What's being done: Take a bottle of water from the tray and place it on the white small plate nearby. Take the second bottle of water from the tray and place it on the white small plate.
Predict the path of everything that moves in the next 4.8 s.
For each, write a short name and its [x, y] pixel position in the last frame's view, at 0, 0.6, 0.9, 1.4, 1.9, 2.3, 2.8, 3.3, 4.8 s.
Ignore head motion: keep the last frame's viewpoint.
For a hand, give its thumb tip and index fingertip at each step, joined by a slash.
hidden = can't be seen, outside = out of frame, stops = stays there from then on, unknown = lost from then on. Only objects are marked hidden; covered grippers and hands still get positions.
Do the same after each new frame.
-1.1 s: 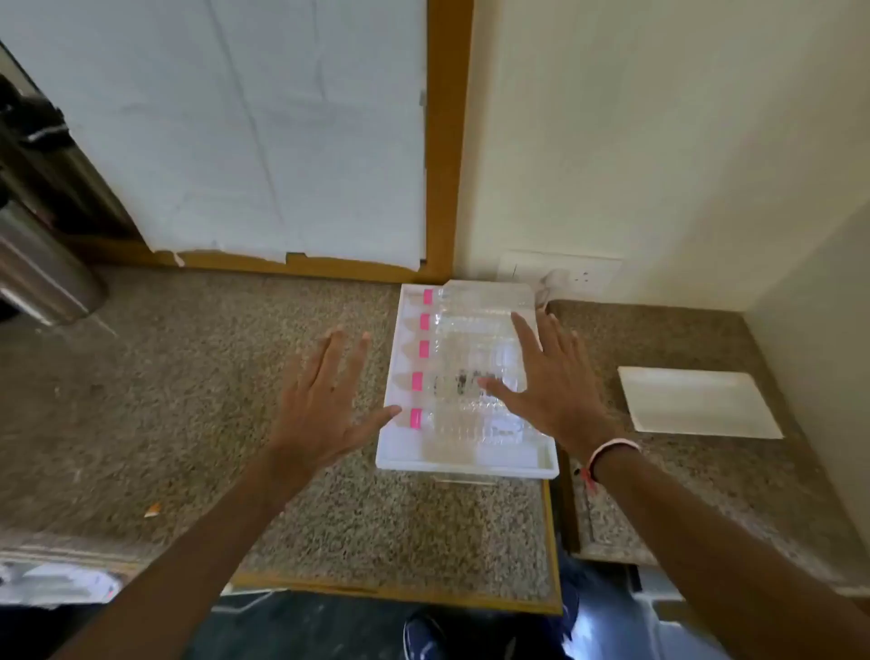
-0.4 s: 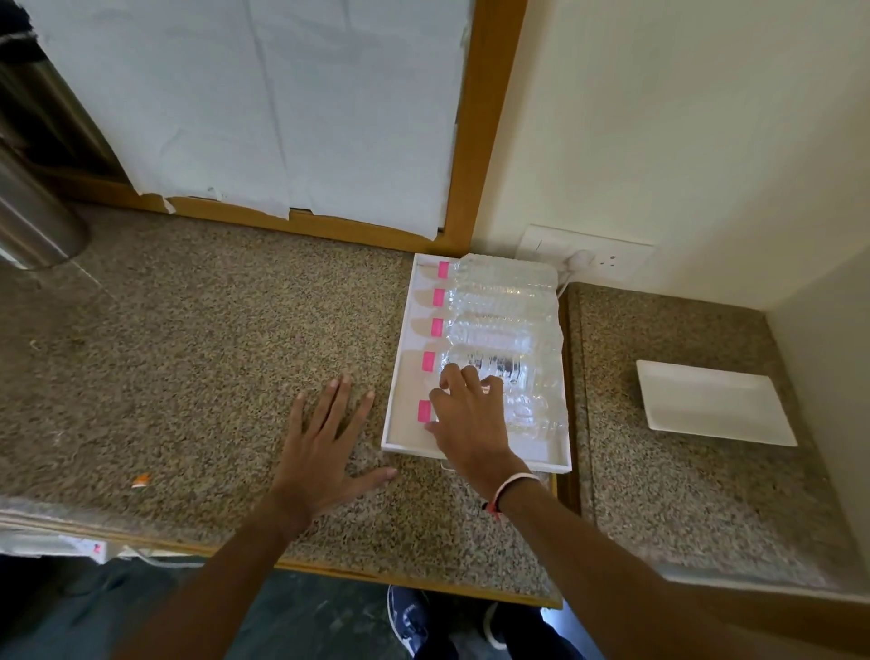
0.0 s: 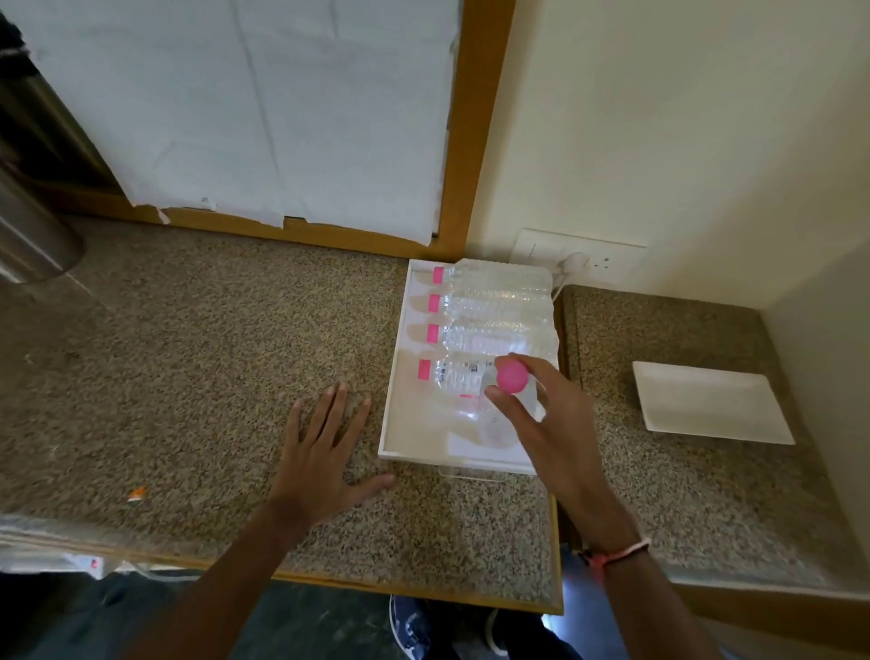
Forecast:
clear water bottle with pink cap: [500, 404] [599, 387] [720, 373] [750, 370] [732, 375] stops
clear water bottle with pink cap: [472, 374] [472, 374] [472, 374] [472, 374] [472, 374] [472, 374] [472, 374] [477, 375] [587, 351]
left hand: [391, 481]/[363, 408] [446, 455]/[408, 385] [592, 441]/[548, 359] [682, 443]/[625, 380] [667, 452]/[620, 391] [680, 451]/[619, 391] [649, 437]/[602, 344] [407, 442]/[358, 365] [469, 439]/[427, 360]
right hand: [488, 386]/[496, 362] [623, 370]/[617, 342] [749, 353]/[745, 326] [768, 358]/[766, 336] [754, 363]/[745, 340] [749, 361]/[745, 336] [716, 356]/[745, 307] [441, 391]/[441, 352] [621, 328]/[617, 305]

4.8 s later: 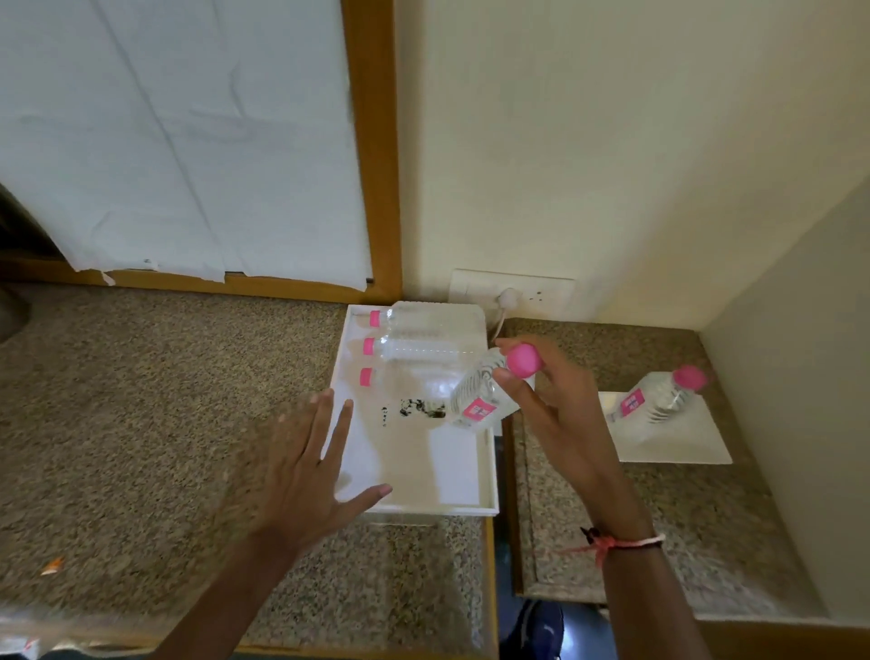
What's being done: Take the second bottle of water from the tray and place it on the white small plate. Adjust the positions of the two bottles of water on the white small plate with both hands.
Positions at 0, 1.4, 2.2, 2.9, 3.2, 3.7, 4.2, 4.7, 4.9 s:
clear water bottle with pink cap: [489, 389] [719, 410] [702, 413] [702, 413] [702, 413] [715, 416] [705, 419] [702, 417] [709, 414]
small white rectangular plate: [655, 427] [655, 427] [655, 427] [658, 427] [660, 425] [675, 421] stops
left hand: [387, 485]/[348, 406] [614, 488]/[563, 424] [580, 424]/[574, 416] [591, 445]/[579, 423] [594, 445]/[583, 426] [670, 442]/[628, 385] [662, 436]/[653, 387] [661, 438]/[658, 387] [666, 434]/[668, 373]
right hand: [499, 369]/[500, 345] [745, 396]/[732, 374] [757, 397]/[744, 386] [730, 445]/[718, 438] [734, 445]/[723, 438] [703, 448]/[712, 404] [683, 441]/[704, 406] [680, 440]/[696, 410] [681, 441]/[705, 410]

